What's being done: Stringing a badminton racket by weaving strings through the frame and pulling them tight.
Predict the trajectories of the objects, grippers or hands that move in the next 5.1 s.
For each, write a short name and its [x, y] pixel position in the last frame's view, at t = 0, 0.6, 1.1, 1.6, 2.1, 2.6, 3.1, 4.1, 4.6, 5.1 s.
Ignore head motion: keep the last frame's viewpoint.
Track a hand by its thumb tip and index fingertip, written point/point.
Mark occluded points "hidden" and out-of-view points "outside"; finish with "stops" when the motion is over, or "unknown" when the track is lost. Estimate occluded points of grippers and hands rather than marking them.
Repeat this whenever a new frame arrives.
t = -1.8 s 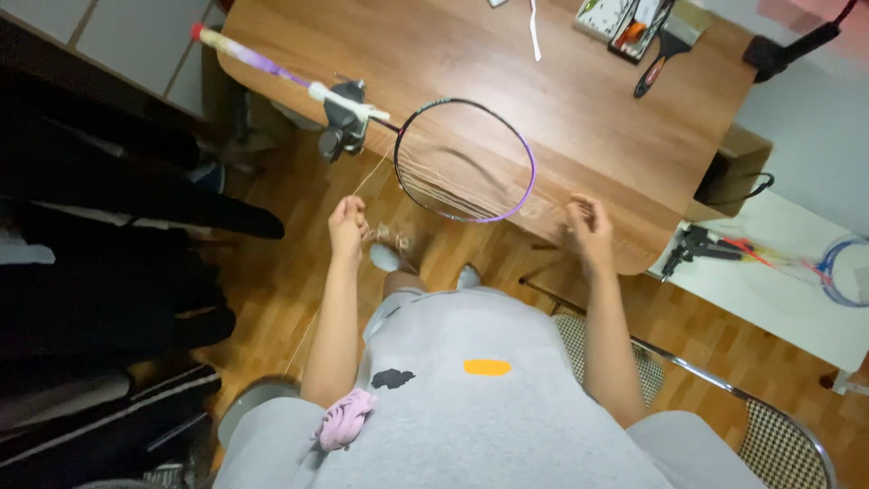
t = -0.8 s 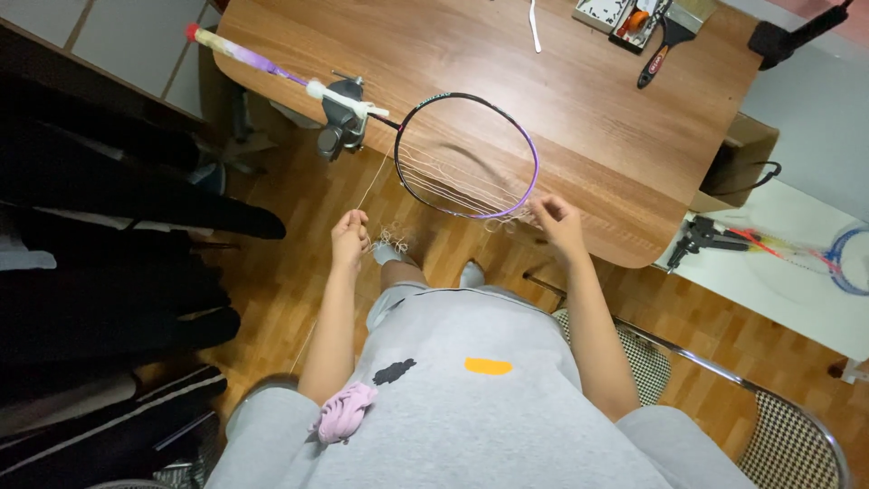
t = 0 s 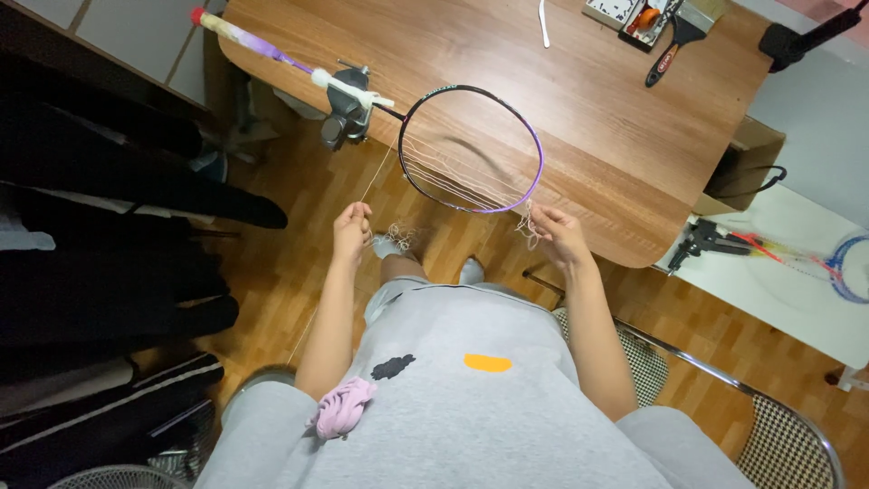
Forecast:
white racket string: [455, 179] [451, 179] [448, 176] [449, 183] [449, 178] [454, 181] [454, 179] [455, 172] [467, 179] [516, 210]
left hand: [358, 202]/[369, 213] [360, 200]/[371, 212] [352, 199]/[364, 209] [364, 201]/[374, 210] [373, 190]/[383, 201] [373, 183]/[384, 195] [369, 185]/[380, 196] [326, 202]/[335, 207] [229, 265]/[242, 265] [242, 294]/[257, 286]
right hand: [535, 209]/[529, 205] [527, 213]/[525, 215] [579, 208]/[572, 205] [530, 200]/[528, 201] [545, 194]/[540, 201] [596, 205]/[582, 217] [617, 211]/[600, 196] [656, 271]/[650, 271] [642, 284]/[633, 289] [460, 223]/[455, 214]

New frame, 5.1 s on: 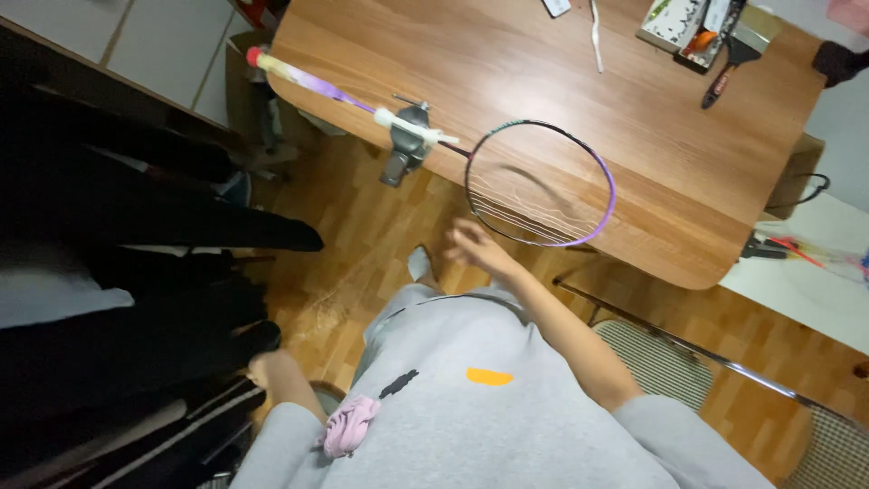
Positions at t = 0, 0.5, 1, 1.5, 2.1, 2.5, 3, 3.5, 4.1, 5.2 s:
white racket string: [523, 213] [555, 227] [563, 221] [566, 219] [577, 214] stops
left hand: [254, 307]/[268, 297] [408, 239]/[420, 239] [361, 199]/[369, 211] [409, 180]/[417, 184] [427, 179]/[427, 190] [462, 170]/[484, 161] [472, 208]/[467, 208] [476, 192]/[478, 196] [494, 174]/[497, 176] [507, 169]/[508, 172]
right hand: [465, 230]/[460, 220] [398, 299]/[391, 298] [500, 185]/[484, 179] [498, 193]/[482, 197] [482, 203]/[467, 208] [466, 227]/[461, 227] [468, 222]/[463, 222] [468, 225]/[463, 227] [520, 209]/[513, 215] [516, 207]/[512, 214]

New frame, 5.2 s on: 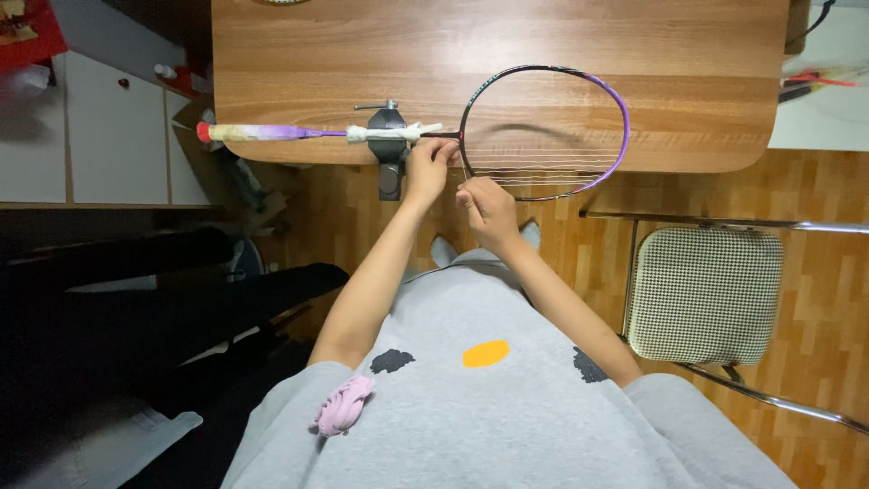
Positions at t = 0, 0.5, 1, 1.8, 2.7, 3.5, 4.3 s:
white racket string: [535, 166] [534, 166] [536, 165] [536, 165] [521, 174] [420, 178] [418, 186]
left hand: [452, 143]/[455, 145] [451, 144]/[453, 145] [456, 144]/[457, 143] [455, 150]/[457, 142] [449, 150]/[447, 149] [516, 139]/[518, 142] [510, 165]/[510, 162]
right hand: [457, 190]/[461, 195] [456, 190]/[461, 196] [458, 190]/[462, 195] [456, 191]/[461, 195] [451, 216]/[446, 207] [473, 240]/[469, 236] [534, 167]/[524, 168]

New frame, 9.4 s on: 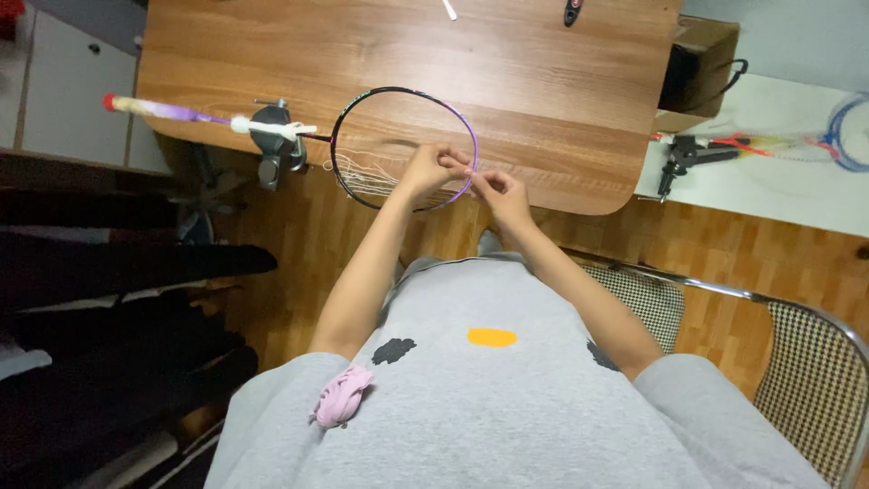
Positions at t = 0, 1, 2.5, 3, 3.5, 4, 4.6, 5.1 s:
white racket string: [369, 179] [380, 182] [390, 189] [394, 183] [388, 186] [381, 190] [396, 194] [430, 177]
left hand: [467, 174]/[464, 164] [464, 182]/[476, 183] [474, 262]/[482, 259] [443, 272]/[440, 269] [467, 239]/[469, 246] [446, 242]/[454, 243] [322, 166]/[292, 142] [278, 292]/[282, 297]
right hand: [475, 177]/[471, 181] [673, 212]/[672, 224] [510, 250]/[516, 249] [503, 245]/[512, 254] [526, 262]/[539, 266] [470, 187]/[470, 197] [479, 185]/[480, 191] [544, 175]/[541, 185]

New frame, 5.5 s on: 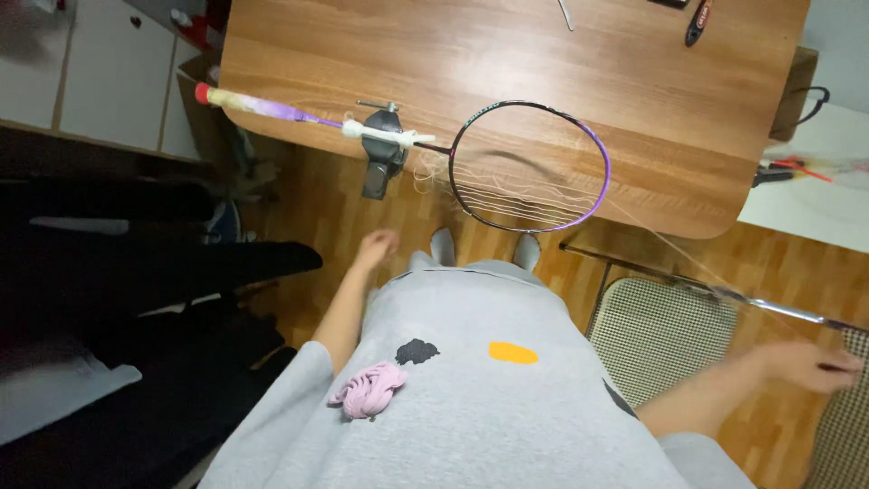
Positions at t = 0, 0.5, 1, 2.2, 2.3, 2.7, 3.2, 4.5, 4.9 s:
white racket string: [523, 197] [546, 211] [553, 208] [548, 202] stops
left hand: [395, 237]/[397, 234] [473, 189]/[459, 166] [445, 218]/[450, 213] [456, 194]/[443, 181] [454, 192]/[434, 177] [464, 187]/[468, 178] [354, 285]/[355, 284] [468, 172]/[463, 169] [460, 179]/[464, 184]
right hand: [851, 350]/[839, 337] [640, 205]/[628, 203] [664, 205]/[650, 215] [678, 211]/[665, 211] [654, 195]/[641, 203] [663, 199]/[648, 211] [662, 194]/[646, 205] [652, 200]/[638, 210] [649, 198]/[635, 209]

